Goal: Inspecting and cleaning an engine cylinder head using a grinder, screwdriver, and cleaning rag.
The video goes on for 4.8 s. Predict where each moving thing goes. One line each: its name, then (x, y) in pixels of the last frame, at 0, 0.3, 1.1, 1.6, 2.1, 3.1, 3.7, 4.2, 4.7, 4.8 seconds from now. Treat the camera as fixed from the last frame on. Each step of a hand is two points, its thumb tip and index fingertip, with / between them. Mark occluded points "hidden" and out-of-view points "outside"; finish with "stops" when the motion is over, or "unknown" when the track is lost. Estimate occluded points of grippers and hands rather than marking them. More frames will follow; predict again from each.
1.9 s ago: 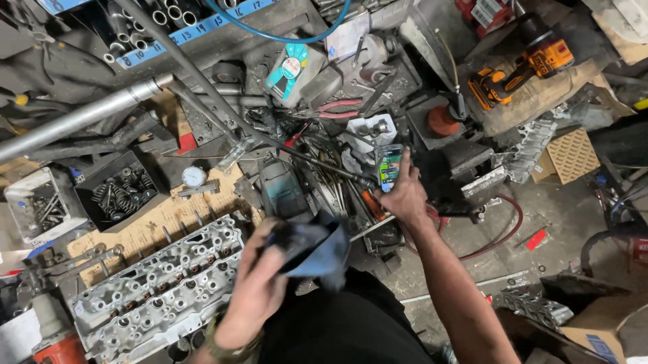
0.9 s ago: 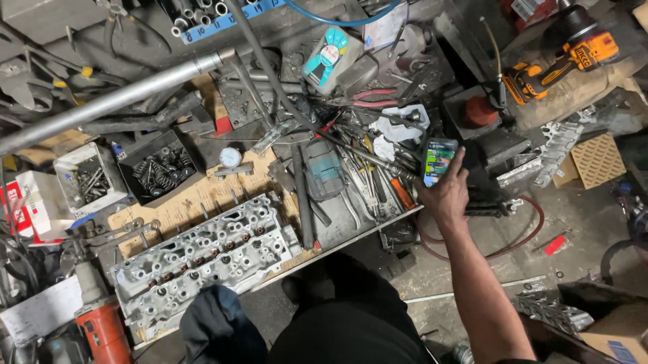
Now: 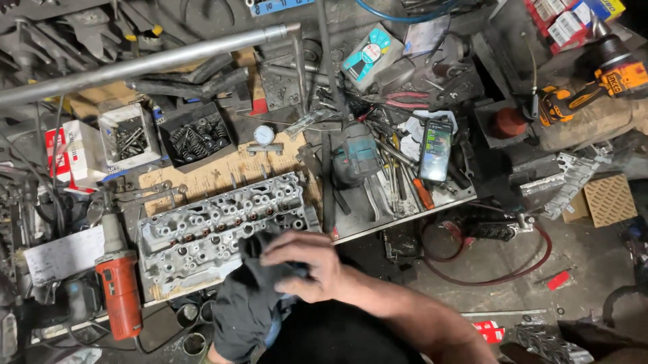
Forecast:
blue and dark grey rag: (253, 293) (275, 280) (228, 344) (179, 340) (189, 314) (207, 325) (240, 287) (165, 299) (196, 344) (173, 351)
left hand: (229, 332)/(250, 292) (206, 324)/(238, 265) outside/(159, 302) (202, 317)/(208, 283) (204, 306)/(210, 279) (216, 303)/(218, 285) (175, 333)/(183, 311) (148, 305)/(160, 291) (155, 357)/(187, 326) (106, 359)/(150, 327)
right hand: (280, 271)/(268, 257) (237, 245)/(220, 255) (218, 276)/(184, 306) outside/(164, 349) (226, 305)/(199, 284) (207, 310)/(202, 277) (244, 291)/(237, 259) outside/(161, 343) (203, 332)/(194, 325) (202, 345)/(195, 329)

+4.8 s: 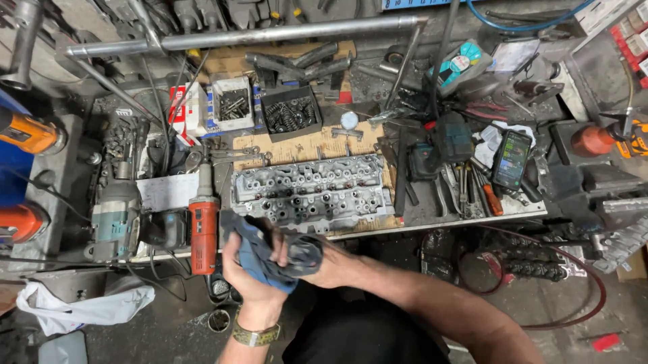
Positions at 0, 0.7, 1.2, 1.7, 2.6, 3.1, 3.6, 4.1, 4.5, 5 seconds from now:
blue and dark grey rag: (271, 253) (325, 177) (288, 196) (328, 205) (416, 213) (420, 215) (408, 214) (397, 211) (392, 215) (365, 222)
left hand: (225, 238)/(261, 224) (326, 238)/(315, 211) (276, 175)/(285, 169) (329, 186)/(333, 189) (466, 167)/(458, 189) (459, 168)/(451, 191) (439, 155)/(445, 180) (420, 150)/(434, 177) (415, 152)/(424, 180) (369, 187)/(379, 187)
right hand: (294, 257)/(285, 246) (311, 164)/(325, 153) (311, 248)/(302, 213) (354, 220)/(353, 223) (507, 181)/(512, 182) (513, 189)/(516, 189) (515, 190)/(516, 189) (498, 195)/(515, 185) (487, 187)/(516, 173) (425, 215)/(425, 198)

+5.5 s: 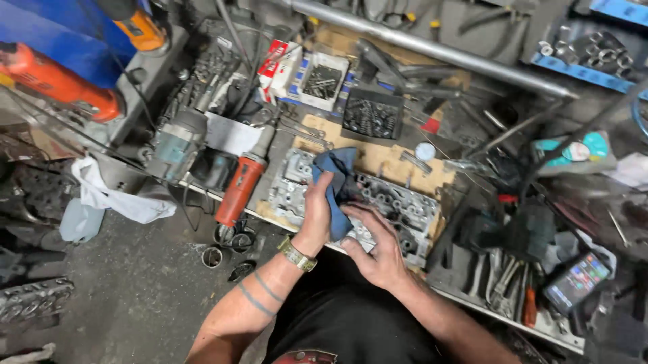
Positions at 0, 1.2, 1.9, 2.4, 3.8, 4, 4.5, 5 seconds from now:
blue and dark grey rag: (336, 184) (229, 116) stops
small flat abrasive stone: hidden hidden hidden hidden (445, 246) (443, 243) (440, 242) (410, 229)
left hand: (339, 170)/(341, 166) (258, 191)/(251, 168) (340, 195)/(334, 157) (383, 222)/(380, 191) (437, 289)/(438, 247) (438, 288)/(435, 246) (441, 289)/(429, 244) (417, 277)/(401, 232)
right hand: (335, 248)/(339, 206) (366, 166)/(374, 146) (371, 230)/(388, 208) (441, 243)/(441, 241) (461, 271)/(447, 254) (460, 266)/(445, 250) (456, 264)/(437, 248) (428, 250)/(408, 234)

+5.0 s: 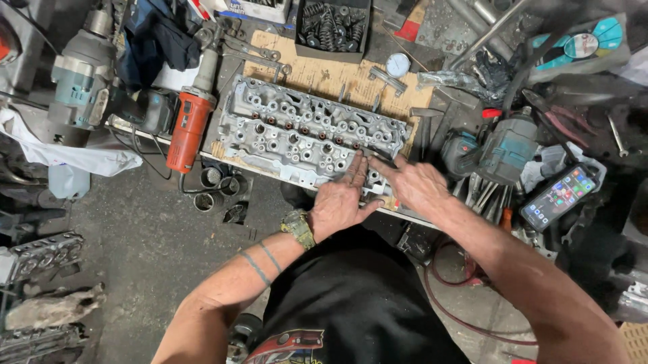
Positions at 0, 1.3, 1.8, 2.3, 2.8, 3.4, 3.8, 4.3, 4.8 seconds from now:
small flat abrasive stone: (373, 154) (309, 133) (265, 128) (228, 121) (210, 116) (211, 114) (213, 109) (217, 110) (215, 89)
left hand: (379, 204)/(363, 158) (322, 183)/(304, 141) (283, 177)/(260, 135) (241, 174)/(223, 126) (217, 171)/(210, 122) (212, 177)/(204, 121) (219, 171)/(209, 117) (224, 168)/(212, 120) (228, 154)/(214, 103)
right hand: (393, 175)/(371, 159) (327, 153)/(312, 140) (284, 145)/(270, 134) (250, 139)/(237, 127) (237, 148)/(225, 121) (239, 146)/(228, 116) (238, 146)/(227, 115) (239, 148)/(231, 116) (234, 125)/(226, 96)

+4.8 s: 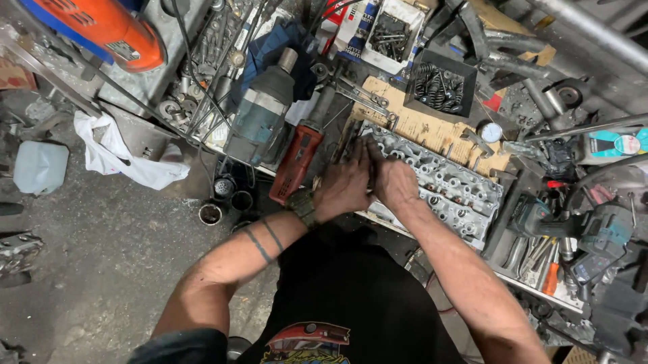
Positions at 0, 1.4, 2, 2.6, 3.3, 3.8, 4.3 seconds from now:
small flat abrasive stone: (367, 139) (491, 237) (506, 226) (514, 225) (522, 208) (514, 198) (504, 188)
left hand: (371, 200)/(362, 150) (458, 276)/(485, 246) (498, 271)/(510, 234) (500, 266)/(514, 235) (511, 255)/(528, 217) (515, 248)/(515, 212) (506, 237)/(505, 202)
right hand: (376, 173)/(369, 144) (480, 258)/(485, 241) (498, 247)/(495, 228) (511, 248)/(503, 229) (520, 228)/(508, 211) (515, 216)/(502, 199) (505, 210)/(493, 191)

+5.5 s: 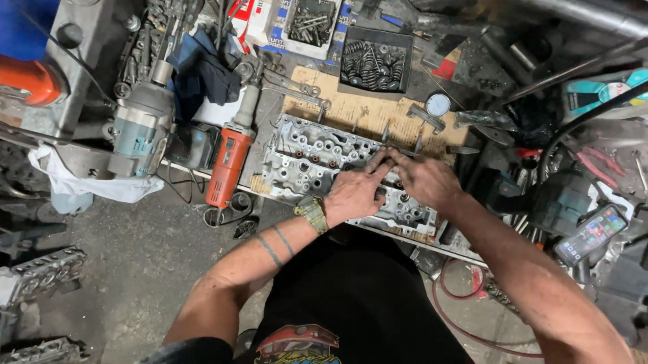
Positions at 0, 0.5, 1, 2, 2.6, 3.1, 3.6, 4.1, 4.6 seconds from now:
small flat abrasive stone: (391, 150) (372, 140) (328, 130) (275, 121) (278, 137) (372, 145) (440, 220) (442, 214) hidden
left hand: (378, 199)/(390, 164) (357, 189)/(369, 153) (326, 178)/(328, 140) (277, 170)/(276, 138) (285, 182)/(281, 152) (362, 191)/(371, 160) (419, 268)/(434, 235) (424, 262)/(440, 223) (417, 196)/(428, 185)
right hand: (401, 173)/(393, 153) (381, 162)/(371, 142) (341, 149)/(331, 132) (287, 142)/(275, 125) (293, 154)/(285, 134) (380, 166)/(379, 155) (442, 243)/(439, 222) (444, 235)/(440, 211) (447, 218)/(441, 198)

